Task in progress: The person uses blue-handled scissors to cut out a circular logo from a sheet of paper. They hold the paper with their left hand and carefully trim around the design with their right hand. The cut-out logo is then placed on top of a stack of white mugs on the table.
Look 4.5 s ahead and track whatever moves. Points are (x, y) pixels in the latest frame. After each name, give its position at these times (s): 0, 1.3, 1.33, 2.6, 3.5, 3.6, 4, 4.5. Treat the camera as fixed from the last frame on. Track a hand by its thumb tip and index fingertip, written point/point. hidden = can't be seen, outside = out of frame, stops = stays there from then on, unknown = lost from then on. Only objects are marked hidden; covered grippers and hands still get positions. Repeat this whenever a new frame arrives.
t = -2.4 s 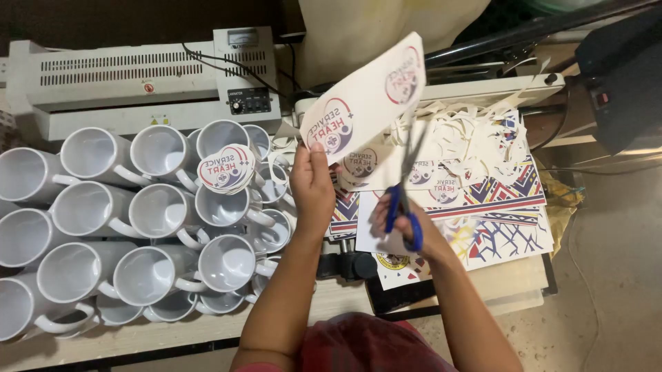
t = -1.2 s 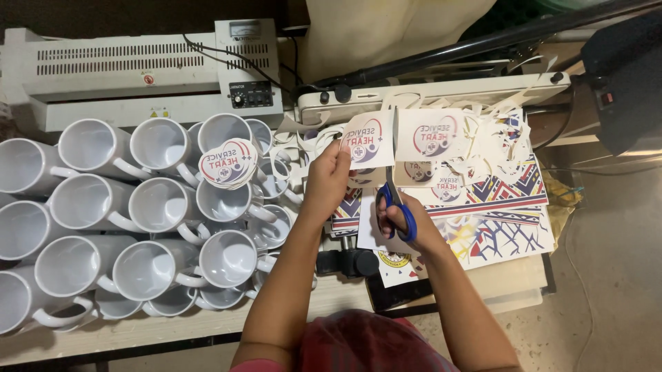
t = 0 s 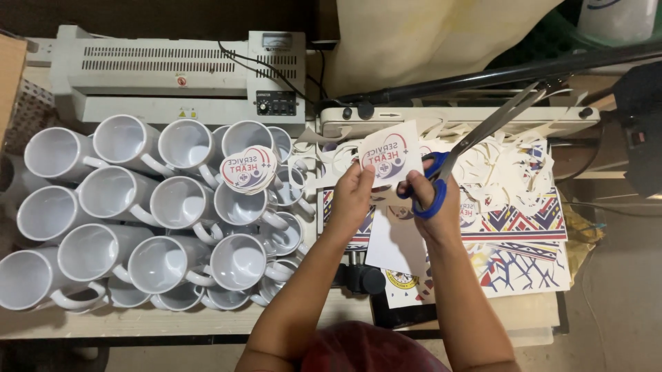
blue-handled scissors: (457, 152) (401, 191) (400, 192) (408, 203) (413, 201) stops
Service Heart paper logo: (387, 157) (385, 137) (385, 138) (381, 161) (384, 158) (390, 163) (386, 162) (390, 168)
left hand: (372, 167)/(382, 170) (370, 142)/(376, 141) (370, 141)/(376, 141) (373, 142)/(374, 146) (385, 168)/(386, 172) (390, 172)/(391, 173) (381, 167)/(387, 169) (383, 173)/(388, 173)
right hand: (412, 173)/(419, 166) (406, 237)/(375, 217) (405, 237)/(376, 218) (400, 237)/(404, 230) (404, 236)/(406, 228) (409, 236)/(407, 226) (406, 237)/(408, 227) (413, 241)/(409, 225)

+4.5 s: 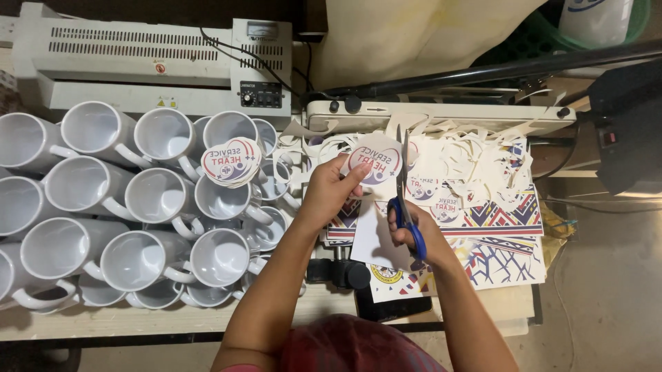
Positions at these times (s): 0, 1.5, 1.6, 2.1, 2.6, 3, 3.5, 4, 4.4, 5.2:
blue-handled scissors: (400, 196) (395, 204) (393, 204) (390, 205) (392, 197) (396, 191) (395, 189) (395, 188) (396, 188) (394, 194)
Service Heart paper logo: (373, 163) (359, 157) (359, 158) (370, 170) (370, 164) (373, 155) (378, 151) (371, 148) (373, 151) (369, 159)
left hand: (367, 168)/(372, 168) (352, 148)/(355, 150) (351, 146)/(355, 146) (365, 156)/(365, 152) (364, 152)/(365, 150) (369, 169)/(372, 166) (367, 168)/(369, 170) (355, 160)/(362, 160) (355, 156)/(360, 149) (353, 152)/(357, 145)
right hand: (395, 236)/(391, 220) (394, 248)/(392, 228) (389, 247)/(391, 230) (395, 249)/(382, 233) (399, 237)/(382, 225) (394, 234)/(389, 219) (400, 230)/(382, 214) (390, 229)/(386, 219) (400, 232)/(385, 216) (399, 235)/(388, 221)

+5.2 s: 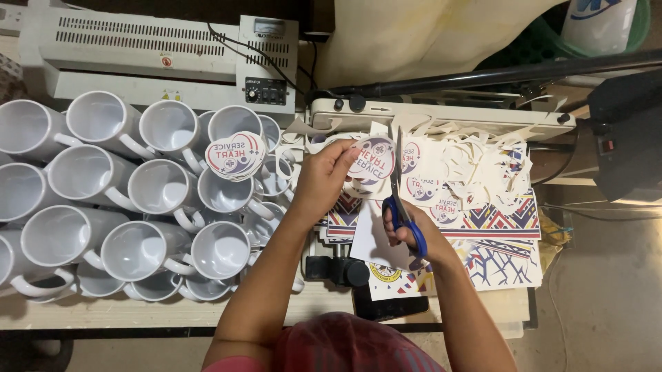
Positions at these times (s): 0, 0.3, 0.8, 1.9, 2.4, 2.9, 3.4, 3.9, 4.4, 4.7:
blue-handled scissors: (395, 194) (392, 196) (392, 198) (374, 147) (272, 108) (258, 115) (449, 136) (450, 140) (471, 141) (489, 148)
Service Heart paper logo: (371, 159) (366, 160) (363, 168) (338, 179) (235, 149) (239, 145) stops
Service Heart paper logo: (410, 156) (410, 156) (410, 156) (410, 156) (410, 156) (410, 156) (410, 156) (410, 156) (430, 156) (404, 113)
left hand: (356, 151)/(360, 145) (353, 145)/(356, 135) (353, 149)/(359, 140) (350, 161)/(347, 152) (223, 147)/(225, 121) (248, 153)/(234, 117) (356, 201)/(351, 165) (401, 193)/(395, 166) (435, 160)/(440, 124) (396, 116)/(391, 114)
right hand: (399, 235)/(388, 221) (389, 236)/(388, 224) (392, 239)/(387, 227) (357, 196)/(353, 174) (247, 135)/(261, 131) (257, 139)/(271, 123) (423, 146)/(435, 143) (428, 156)/(442, 156) (470, 162)/(471, 158) (451, 165)/(463, 156)

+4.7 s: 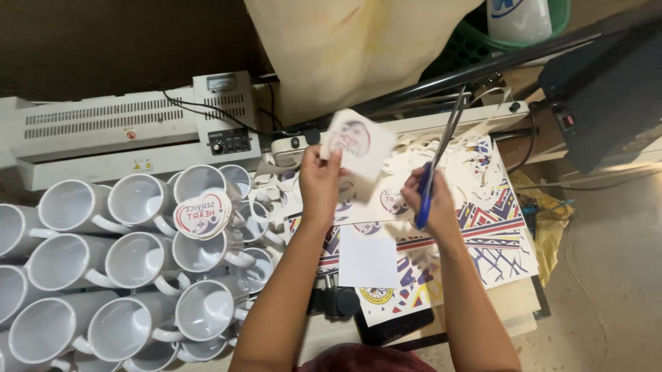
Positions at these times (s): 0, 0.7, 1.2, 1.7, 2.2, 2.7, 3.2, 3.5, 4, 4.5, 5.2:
blue-handled scissors: (435, 163) (368, 196) (366, 199) (374, 195) (379, 202) (382, 204) (381, 198) (381, 199) (380, 205) (379, 208) (381, 213)
Service Heart paper logo: (354, 143) (350, 137) (353, 142) (361, 149) (356, 154) (363, 160) (368, 164) (362, 163) (359, 174) (352, 173) (346, 181)
left hand: (339, 152)/(336, 151) (339, 159)/(337, 150) (343, 164)/(340, 157) (351, 171)/(349, 158) (341, 172)/(343, 160) (347, 178)/(352, 167) (354, 182)/(358, 172) (346, 180)/(348, 166) (341, 179)/(343, 177) (332, 172)/(332, 174) (332, 169)/(334, 168)
right hand: (404, 187)/(415, 175) (369, 239)/(353, 219) (359, 236)/(352, 230) (370, 234)/(359, 222) (365, 236)/(370, 228) (381, 243)/(370, 226) (379, 239)/(366, 223) (371, 238)/(370, 227) (381, 245)/(372, 231) (371, 248)/(375, 237) (374, 254)/(379, 240)

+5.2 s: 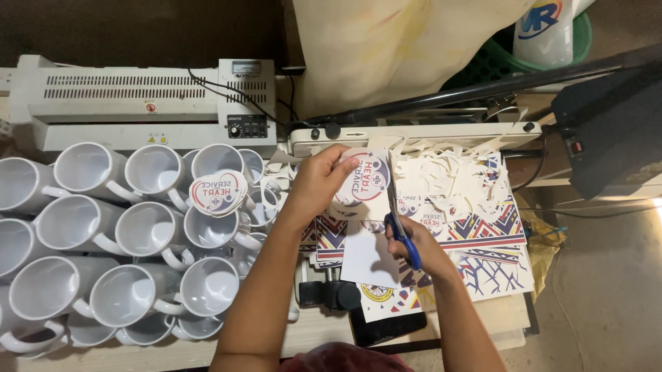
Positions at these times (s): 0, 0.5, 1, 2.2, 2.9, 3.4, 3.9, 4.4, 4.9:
Service Heart paper logo: (363, 177) (361, 182) (362, 172) (374, 164) (373, 166) (365, 161) (368, 168) (368, 169) (371, 173)
left hand: (357, 160)/(358, 160) (365, 164)/(364, 163) (330, 139)/(348, 142) (367, 170)/(372, 164) (364, 164)/(367, 165) (356, 150)/(360, 151) (364, 153)/(363, 150) (365, 150)/(364, 145) (371, 157)/(370, 151)
right hand: (385, 249)/(389, 237) (391, 251)/(393, 240) (383, 249)/(391, 239) (389, 238)/(388, 229) (394, 239)/(385, 226) (384, 242)/(388, 229) (400, 252)/(392, 232) (393, 254)/(390, 236) (403, 251)/(382, 236)

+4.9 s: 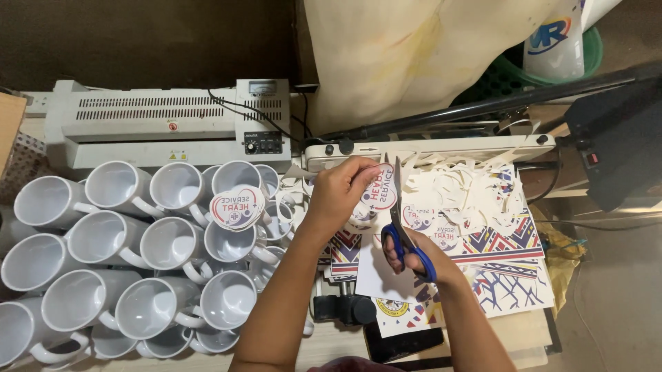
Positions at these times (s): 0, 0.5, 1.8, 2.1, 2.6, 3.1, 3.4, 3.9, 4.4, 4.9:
blue-handled scissors: (397, 219) (392, 216) (328, 147) (245, 161) (222, 180) (384, 181) (373, 202) (374, 196) (368, 192) (378, 181)
Service Heart paper logo: (378, 187) (379, 195) (292, 184) (224, 195) (219, 212) (227, 200) stops
left hand: (377, 172)/(376, 166) (375, 179)/(374, 174) (281, 195)/(263, 168) (220, 208)/(191, 184) (220, 211)/(208, 200) (335, 215)/(334, 212) (354, 208)/(354, 191) (346, 201)/(343, 195) (343, 193)/(346, 185) (357, 195)/(353, 180)
right hand: (411, 264)/(390, 249) (414, 257)/(379, 248) (304, 177)/(314, 170) (232, 188)/(245, 181) (247, 195)/(245, 185) (372, 196)/(381, 194) (367, 218)/(381, 205) (368, 214)/(391, 209) (347, 222)/(372, 202) (357, 205)/(372, 195)

